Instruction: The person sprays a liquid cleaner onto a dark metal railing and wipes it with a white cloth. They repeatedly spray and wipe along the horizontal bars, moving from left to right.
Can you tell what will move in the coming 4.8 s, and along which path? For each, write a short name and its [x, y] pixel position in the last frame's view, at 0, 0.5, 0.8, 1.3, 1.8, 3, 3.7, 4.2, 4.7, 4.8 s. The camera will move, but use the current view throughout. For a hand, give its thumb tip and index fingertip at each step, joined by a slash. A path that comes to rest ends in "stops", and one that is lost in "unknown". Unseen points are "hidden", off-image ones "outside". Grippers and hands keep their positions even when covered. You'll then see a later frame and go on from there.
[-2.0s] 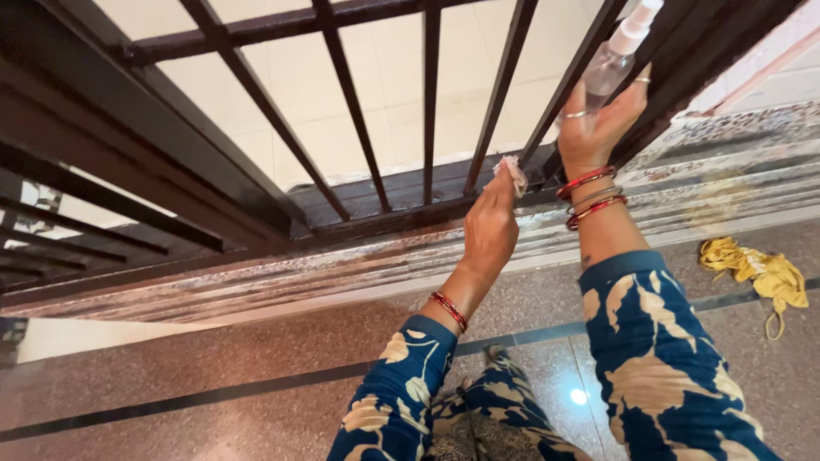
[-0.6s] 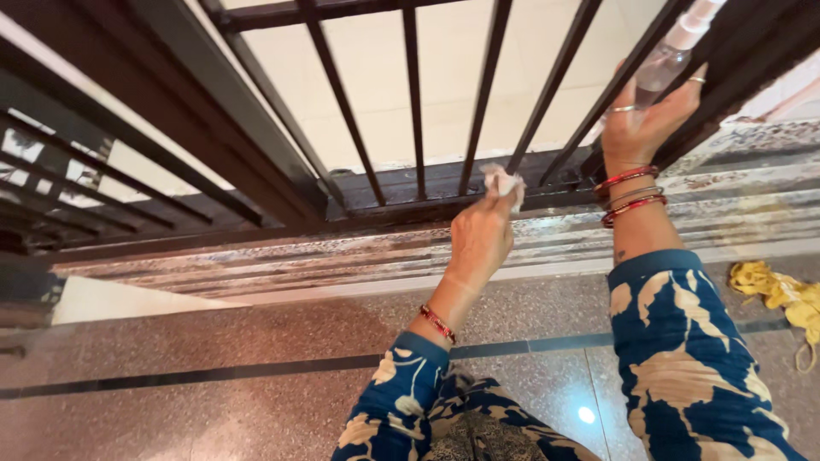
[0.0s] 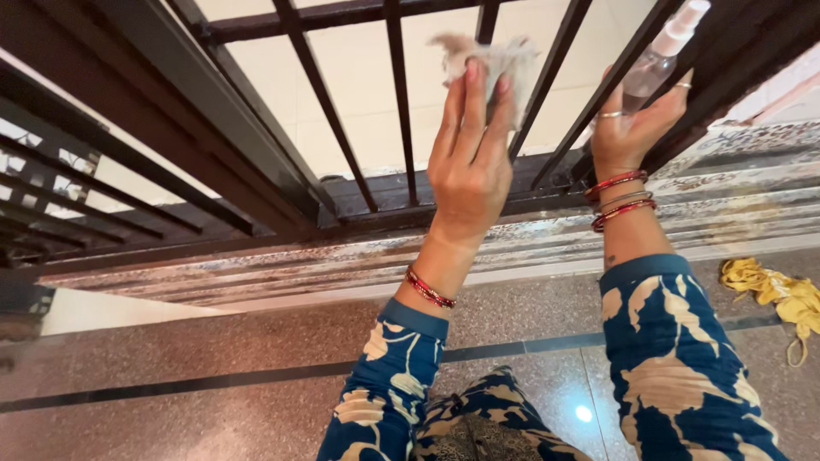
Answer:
clear spray bottle with white nozzle: [656, 61] [662, 66] [659, 60] [664, 63] [672, 69] [671, 65] [660, 60] [669, 66] stops
small white cloth: [487, 70] [474, 152] [460, 192] [396, 92] [424, 154] [350, 126] [367, 214] [279, 134] [335, 216] [337, 220]
left hand: [494, 111]/[510, 82] [474, 175]/[482, 153] [456, 218]/[464, 199] [416, 135]/[416, 104] [431, 173]/[435, 151] [362, 148]/[358, 125] [365, 230]/[372, 215] [287, 158]/[248, 121] [340, 232]/[331, 209] [342, 241]/[330, 218]
right hand: [614, 77]/[675, 57] [623, 65]/[651, 60] [618, 61]/[655, 52] [620, 64]/[654, 57] [629, 70]/[668, 54] [628, 83]/[673, 59] [620, 83]/[673, 51] [626, 96]/[682, 58] [629, 86]/[683, 52] [629, 83]/[688, 49]

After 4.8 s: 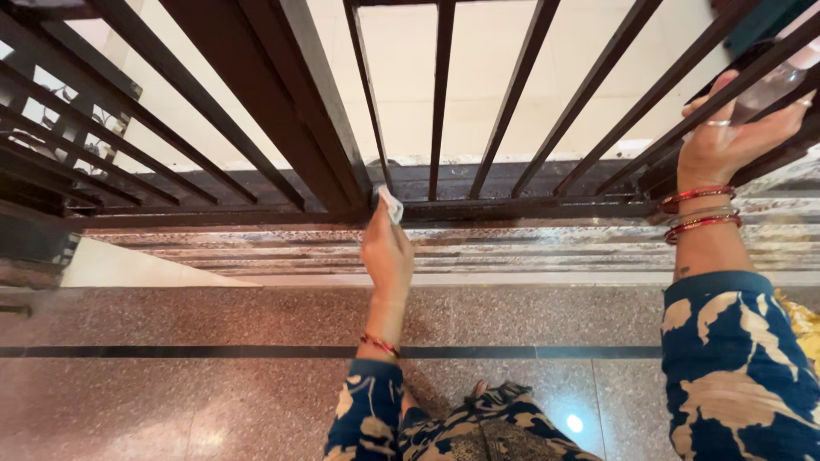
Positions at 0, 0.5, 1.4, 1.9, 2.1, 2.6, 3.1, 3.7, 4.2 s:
small white cloth: [391, 204] [433, 207] [561, 208] [432, 214] [402, 216] [385, 95] [393, 190] [450, 100] [446, 169]
left hand: [393, 225]/[384, 200] [473, 217]/[445, 197] [574, 224]/[576, 192] [431, 222]/[433, 199] [398, 232]/[392, 209] [387, 115]/[386, 88] [396, 208]/[395, 188] [444, 126]/[450, 90] [446, 187]/[454, 159]
right hand: [723, 95]/[796, 65] [731, 77]/[779, 65] [721, 82]/[754, 76] [722, 86]/[786, 59] [715, 92]/[782, 61] [720, 93]/[774, 65] [716, 99]/[794, 80] [710, 100]/[784, 79] [722, 88]/[778, 72]

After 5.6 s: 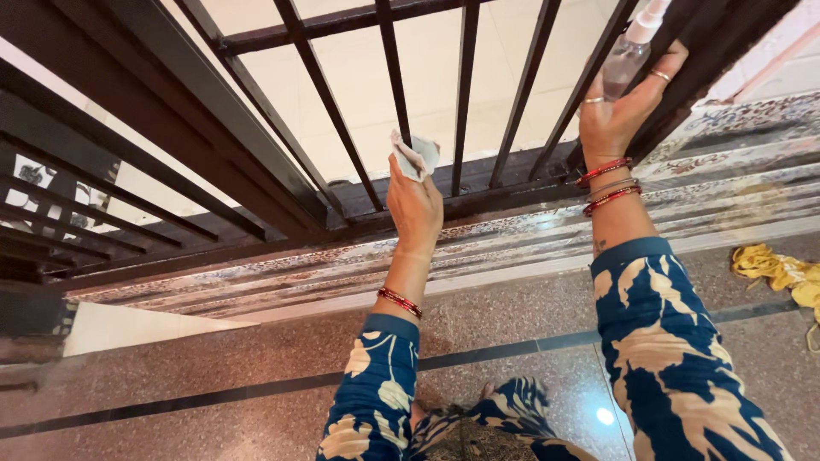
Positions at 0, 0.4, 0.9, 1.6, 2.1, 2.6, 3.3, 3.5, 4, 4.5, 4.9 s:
clear spray bottle with white nozzle: [628, 56] [622, 73] [637, 119] [425, 198] [407, 206] [287, 189] [282, 129] [282, 128] [289, 129] [287, 132] [285, 138]
small white cloth: [415, 155] [418, 161] [420, 171] [403, 187] [385, 167] [385, 83] [387, 161] [326, 101] [357, 192] [371, 102] [381, 153]
left hand: [421, 171]/[405, 150] [422, 174]/[403, 145] [424, 181]/[411, 163] [397, 211]/[405, 184] [430, 245]/[402, 167] [311, 183]/[264, 153] [305, 125]/[277, 98] [308, 126]/[282, 98] [308, 129]/[261, 101] [305, 127]/[256, 97] [308, 134]/[261, 93]
right hand: [592, 70]/[663, 41] [594, 84]/[618, 64] [612, 108]/[671, 77] [409, 207]/[407, 191] [435, 177]/[408, 159] [390, 101]/[398, 86] [393, 175]/[400, 173] [338, 126]/[336, 109] [355, 202]/[352, 189] [396, 131]/[372, 108] [387, 175]/[377, 158]

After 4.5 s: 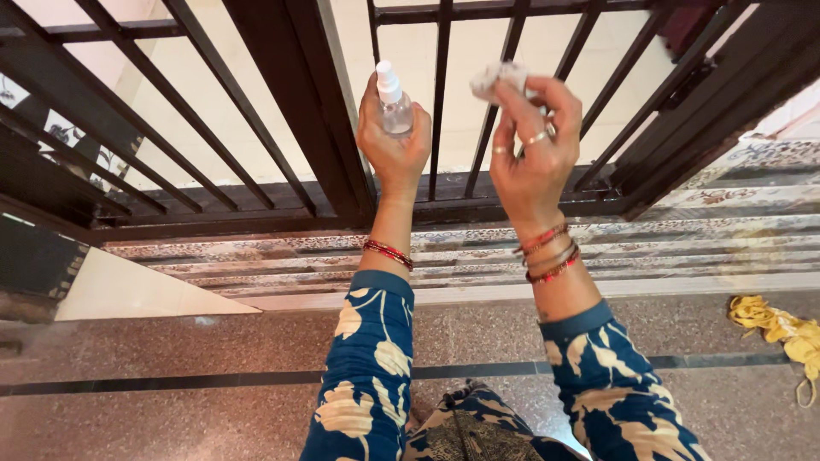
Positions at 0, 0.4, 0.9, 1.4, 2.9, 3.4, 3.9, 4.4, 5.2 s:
small white cloth: [498, 83] [470, 138] [533, 142] [527, 107] [557, 149] [693, 81] [605, 150] [705, 127] [606, 196]
left hand: [412, 103]/[374, 69] [412, 110]/[380, 65] [413, 106]/[382, 66] [417, 106]/[384, 66] [424, 102]/[391, 72] [426, 105]/[397, 77] [428, 101]/[397, 75] [429, 104]/[396, 74] [421, 108]/[392, 81]
right hand: [510, 114]/[503, 87] [469, 160]/[468, 142] [532, 165]/[526, 143] [524, 125]/[528, 106] [553, 162]/[555, 155] [679, 106]/[686, 94] [602, 161]/[606, 155] [699, 143]/[702, 137] [607, 205]/[610, 201]

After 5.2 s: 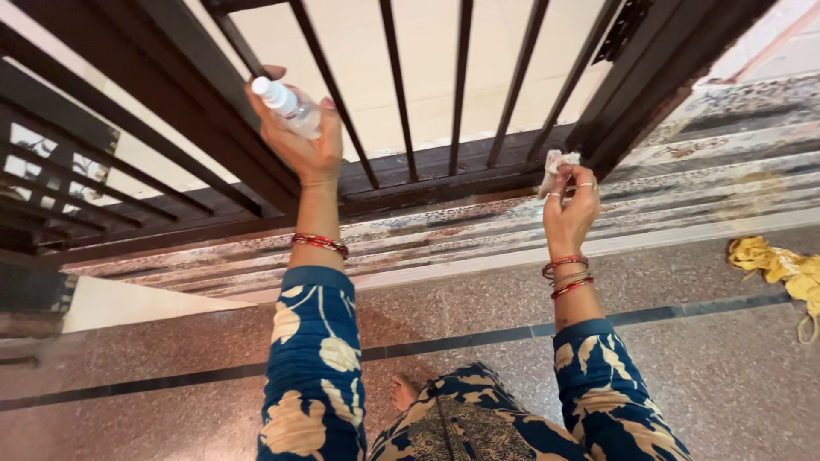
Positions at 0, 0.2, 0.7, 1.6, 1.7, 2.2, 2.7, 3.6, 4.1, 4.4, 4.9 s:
clear spray bottle with white nozzle: [292, 109] [299, 109] [309, 109] [301, 111] [301, 113] [303, 116] [304, 117] [311, 113] stops
small white cloth: [557, 169] [533, 171] [536, 172] [543, 173] [562, 181] outside [585, 142] [557, 107] [508, 118] [531, 31] [499, 146]
right hand: [559, 178]/[562, 173] [504, 184]/[514, 167] [355, 217]/[352, 194] [537, 185]/[540, 173] [563, 186]/[566, 175] [673, 31]/outside [579, 151]/[586, 135] [559, 112]/[578, 90] [508, 124]/[519, 101] [533, 39]/[558, 0] [502, 153]/[510, 135]

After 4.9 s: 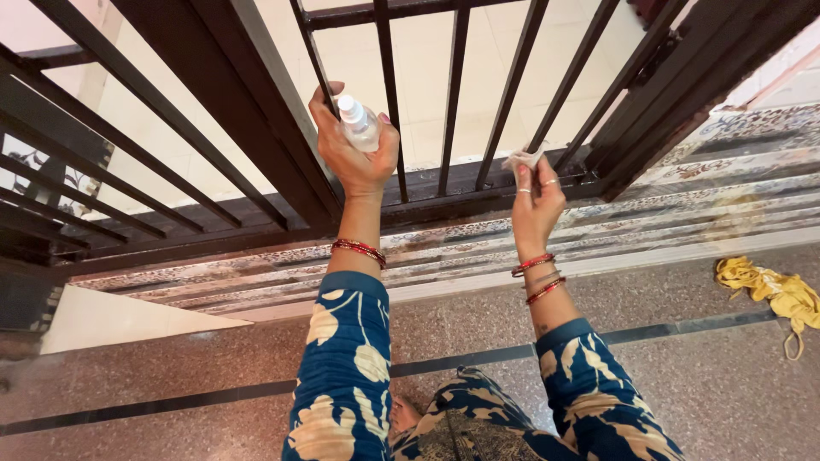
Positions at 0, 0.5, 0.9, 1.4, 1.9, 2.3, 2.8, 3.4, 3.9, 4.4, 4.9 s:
clear spray bottle with white nozzle: [359, 125] [354, 127] [350, 132] [351, 132] [354, 124] [354, 122] [351, 122] [340, 125] [341, 128] [348, 123] [356, 125]
small white cloth: [523, 160] [523, 47] [485, 123] [464, 172] [438, 109] [436, 188] [390, 105] [395, 164] [426, 213] [388, 209] [524, 188]
right hand: [527, 167]/[534, 150] [517, 63]/[538, 39] [486, 137]/[490, 125] [468, 177]/[467, 164] [437, 125]/[438, 107] [439, 196]/[438, 184] [395, 125]/[383, 105] [396, 178]/[396, 169] [436, 228]/[420, 210] [380, 223]/[376, 210] [507, 189]/[514, 180]

